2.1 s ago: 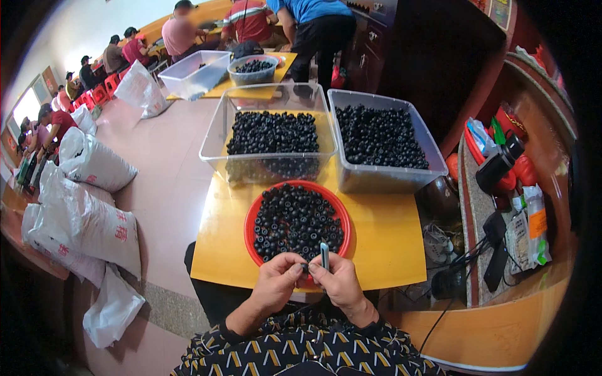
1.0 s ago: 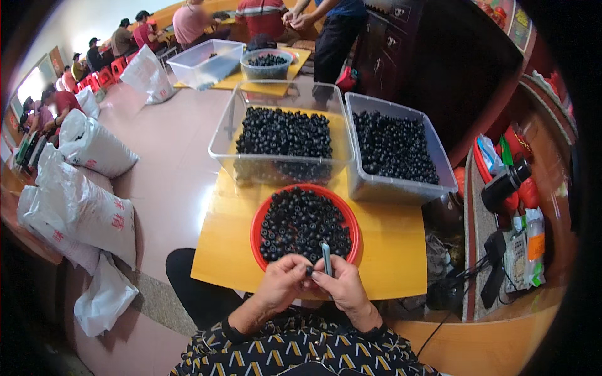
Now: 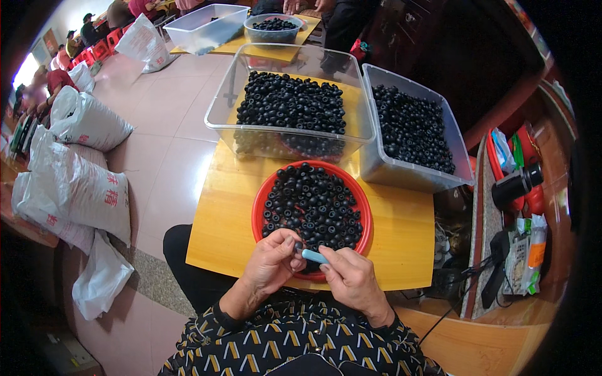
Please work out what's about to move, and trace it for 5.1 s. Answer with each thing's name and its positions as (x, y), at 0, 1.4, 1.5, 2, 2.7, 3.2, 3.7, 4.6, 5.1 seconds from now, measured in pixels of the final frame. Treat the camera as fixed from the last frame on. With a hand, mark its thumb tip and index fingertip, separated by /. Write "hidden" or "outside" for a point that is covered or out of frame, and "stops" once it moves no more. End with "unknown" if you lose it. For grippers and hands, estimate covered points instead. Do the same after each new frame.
light blue utility knife: (320, 258) (341, 246) (359, 237) (395, 241) (390, 240) (390, 240) (339, 243) (335, 252) (324, 258)
small black plastic ring: (298, 247) (323, 253) hidden hidden hidden hidden hidden hidden hidden
small black plastic ring: hidden hidden hidden hidden hidden (305, 221) (313, 248) (301, 245) (303, 245)
left hand: (290, 237)/(297, 240) (317, 244)/(318, 246) (309, 202)/(315, 205) (292, 205)/(299, 198) (281, 211)/(289, 206) (303, 225)/(305, 221) (310, 252)/(316, 239) (299, 252)/(302, 241) (296, 246)/(302, 234)
right hand: (325, 269)/(324, 248) (332, 253)/(329, 244) (350, 246)/(345, 240) (392, 239)/(386, 239) (386, 238)/(379, 239) (385, 239)/(380, 239) (329, 251)/(324, 248) (334, 258)/(332, 243) (330, 267)/(329, 249)

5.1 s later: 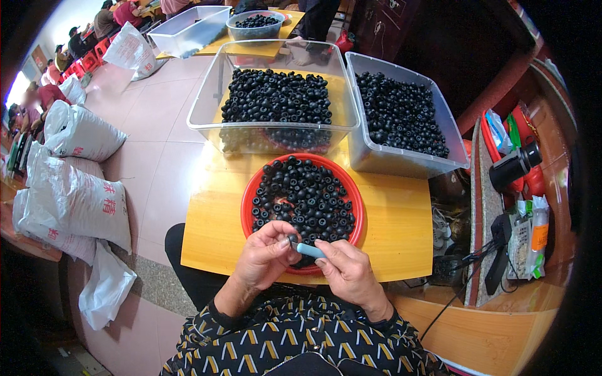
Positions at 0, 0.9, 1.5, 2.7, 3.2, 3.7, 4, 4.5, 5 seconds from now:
light blue utility knife: (315, 252) (341, 223) (323, 243) (318, 253) (320, 251) (333, 234) (323, 244) (350, 232) (385, 229)
small black plastic ring: (293, 240) (313, 281) (306, 251) (296, 241) (298, 243) (305, 251) (307, 253) (308, 218) hidden
left hand: (285, 241)/(291, 228) (306, 283)/(311, 275) (302, 249)/(306, 242) (284, 237)/(292, 232) (287, 243)/(295, 236) (295, 251)/(305, 246) (300, 252)/(308, 245) (300, 216)/(303, 211) (274, 173)/(270, 167)
right hand: (322, 260)/(319, 243) (343, 232)/(345, 216) (308, 251)/(308, 240) (324, 260)/(321, 244) (325, 259)/(324, 242) (333, 243)/(331, 232) (310, 256)/(309, 242) (344, 239)/(337, 234) (383, 227)/(375, 229)

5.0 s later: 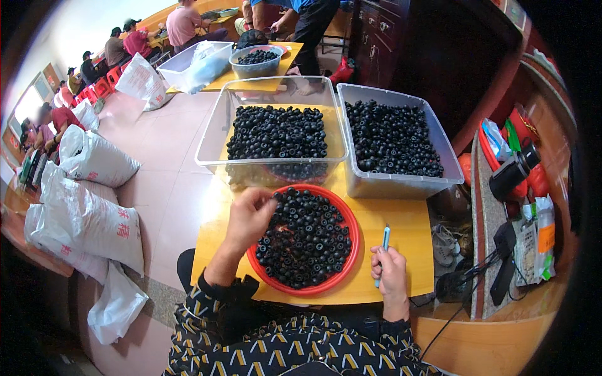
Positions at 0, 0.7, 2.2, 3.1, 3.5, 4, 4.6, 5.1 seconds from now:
light blue utility knife: (384, 251) (381, 250) (319, 263) (324, 261) (332, 257) (355, 261) (346, 267) (331, 261)
small black plastic ring: hidden hidden (289, 273) (305, 273) (305, 262) hidden hidden hidden
left hand: (274, 203)/(271, 198) (275, 231)/(276, 222) (285, 277)/(291, 268) (299, 277)/(304, 262) (294, 260)/(303, 253) (285, 201)/(288, 193) (277, 228)/(284, 219) (299, 266)/(303, 254)
right hand: (381, 249)/(374, 252) (377, 252)/(370, 255) (328, 273)/(326, 257) (310, 270)/(311, 269) (319, 265)/(318, 268) (346, 265)/(341, 267) (338, 271)/(333, 273) (323, 268)/(320, 269)

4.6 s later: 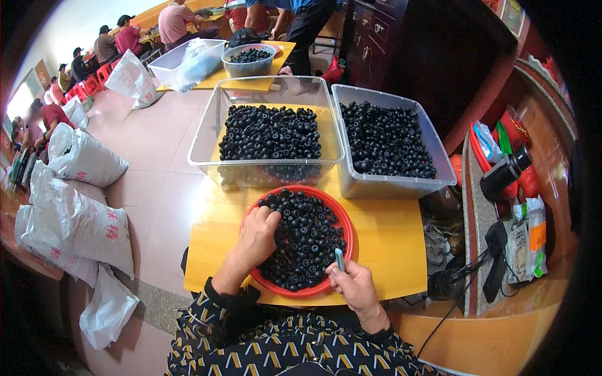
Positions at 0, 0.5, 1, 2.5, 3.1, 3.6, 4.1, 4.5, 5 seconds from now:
light blue utility knife: (341, 266) (327, 261) (315, 263) (315, 280) (313, 275) (342, 248) (318, 264) (323, 262) (359, 254)
small black plastic ring: hidden (298, 264) (299, 271) (291, 267) (291, 266) (304, 290) (301, 275) (309, 276) (273, 162)
left hand: (271, 228)/(278, 219) (295, 266)/(298, 254) (297, 277)/(297, 266) (283, 268)/(291, 259) (284, 266)/(290, 260) (299, 289)/(305, 284) (297, 273)/(302, 267) (303, 275)/(309, 270) (265, 163)/(271, 158)
right hand: (334, 271)/(328, 273) (319, 268)/(315, 269) (305, 272)/(304, 270) (318, 287)/(322, 274) (317, 283)/(321, 269) (344, 256)/(346, 247) (306, 274)/(306, 265) (313, 275)/(313, 266) (353, 262)/(348, 259)

